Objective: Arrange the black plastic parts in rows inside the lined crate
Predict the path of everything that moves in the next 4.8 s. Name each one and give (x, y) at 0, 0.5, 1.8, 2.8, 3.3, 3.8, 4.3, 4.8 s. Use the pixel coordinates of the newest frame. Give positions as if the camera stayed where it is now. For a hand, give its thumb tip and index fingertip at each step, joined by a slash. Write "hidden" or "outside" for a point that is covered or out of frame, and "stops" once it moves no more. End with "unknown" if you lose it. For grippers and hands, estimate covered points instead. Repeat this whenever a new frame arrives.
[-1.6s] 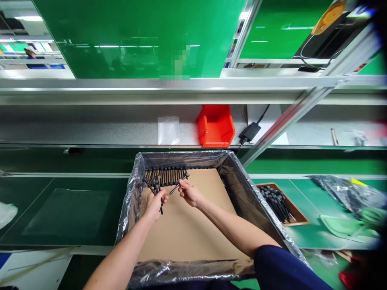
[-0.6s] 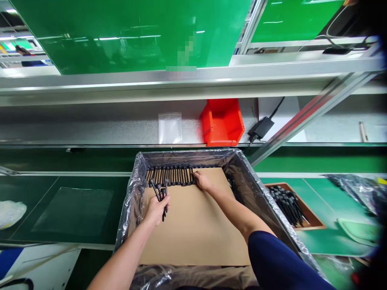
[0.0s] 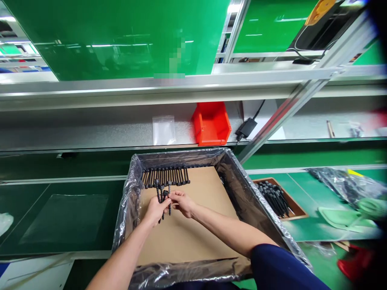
black plastic rod part: (170, 199) (193, 175) hidden hidden hidden hidden hidden hidden
black plastic rod part: hidden hidden (180, 186) (192, 176) hidden hidden hidden hidden
black plastic rod part: hidden hidden hidden hidden (165, 201) (198, 179) (194, 175) hidden
black plastic rod part: hidden hidden hidden hidden hidden (160, 190) (156, 187) (182, 187)
left hand: (173, 199)/(170, 200) (169, 195)/(167, 197) (169, 193)/(167, 196) (168, 194)/(167, 198) (169, 195)/(169, 193) (167, 193)/(166, 194) (163, 189)/(163, 191) (187, 196)/(185, 191)
right hand: (168, 195)/(169, 197) (190, 173)/(192, 175) (185, 179)/(187, 179) (198, 181)/(191, 176) (165, 206)/(164, 207) (195, 180)/(198, 183) (194, 177)/(193, 178) (191, 176)/(190, 183)

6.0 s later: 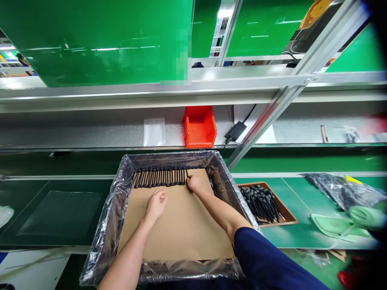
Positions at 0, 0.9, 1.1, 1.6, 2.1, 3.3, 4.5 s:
left hand: (167, 198)/(167, 192) (169, 198)/(169, 195) (167, 197)/(165, 193) (160, 197)/(157, 194) (157, 199)/(153, 199) (157, 200)/(153, 200) (160, 202)/(153, 202)
right hand: (188, 179)/(187, 180) (218, 165)/(217, 164) (264, 178)/(263, 180) (264, 222)/(258, 218) (256, 222)/(253, 217) (246, 210)/(246, 203) (239, 209)/(245, 203)

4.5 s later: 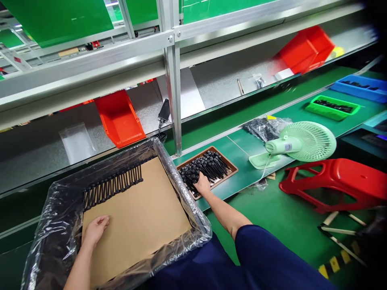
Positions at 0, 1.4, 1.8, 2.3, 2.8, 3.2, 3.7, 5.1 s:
large bunch of black plastic parts: (196, 174) (211, 148) (130, 199) (109, 211) (110, 211) (90, 215) (84, 211) (96, 210)
black plastic rod part: hidden hidden hidden hidden (115, 210) (133, 184) hidden hidden
left hand: (111, 218)/(109, 218) (117, 211)/(117, 210) (127, 225)/(124, 202) (119, 220)/(118, 210) (117, 214)/(117, 206) (102, 210)/(103, 209) (98, 209)/(97, 208) (108, 210)/(106, 210)
right hand: (195, 182)/(198, 174) (202, 148)/(208, 145) (126, 212)/(125, 203) (108, 226)/(108, 212) (109, 213)/(115, 211) (129, 182)/(134, 181) unknown

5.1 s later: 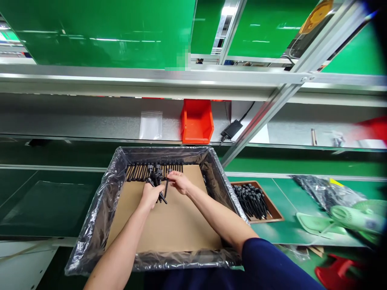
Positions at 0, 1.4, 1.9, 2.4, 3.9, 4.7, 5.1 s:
black plastic rod part: (167, 185) (185, 170) (184, 172) hidden hidden hidden hidden
black plastic rod part: hidden hidden hidden (162, 181) (186, 170) hidden hidden
right hand: (168, 175)/(171, 175) (187, 175)/(187, 173) (187, 174)/(185, 173) (162, 179)/(162, 182) (185, 166)/(184, 168) unknown

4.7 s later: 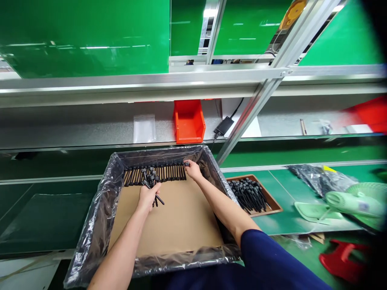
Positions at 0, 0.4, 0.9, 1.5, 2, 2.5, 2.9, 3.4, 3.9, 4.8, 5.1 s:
black plastic rod part: hidden hidden hidden (157, 189) (191, 170) (189, 170) hidden hidden hidden hidden hidden
black plastic rod part: hidden hidden hidden hidden hidden hidden hidden (178, 168) (194, 170) (191, 170) hidden

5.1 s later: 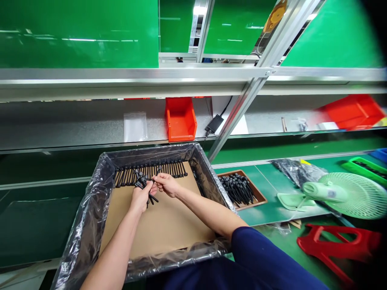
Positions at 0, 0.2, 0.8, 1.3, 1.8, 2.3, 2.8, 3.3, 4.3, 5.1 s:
large bunch of black plastic parts: (142, 184) (143, 183) (143, 183) (143, 184) (147, 185) (145, 183) (145, 183) (145, 183) (151, 186) (89, 212)
black plastic rod part: (154, 182) (173, 164) (186, 168) (183, 168) hidden hidden hidden hidden hidden hidden
black plastic rod part: hidden hidden hidden hidden (157, 191) (188, 167) (189, 168) (190, 168) hidden hidden
black plastic rod part: hidden hidden hidden hidden hidden hidden hidden hidden (155, 199) (144, 199)
left hand: (155, 181)/(153, 182) (154, 181)/(151, 182) (152, 180)/(150, 180) (153, 182)/(151, 183) (156, 182)/(155, 183) (152, 180)/(151, 181) (153, 180)/(151, 181) (154, 180)/(152, 181) (162, 188)/(161, 186) (100, 204)/(99, 201)
right hand: (155, 175)/(158, 179) (169, 162)/(170, 164) (185, 166)/(187, 167) (182, 164)/(181, 166) (154, 179)/(157, 179) (189, 168)/(188, 165) (192, 175)/(189, 171) (191, 177)/(190, 170) (154, 198)/(158, 201) (141, 202)/(146, 202)

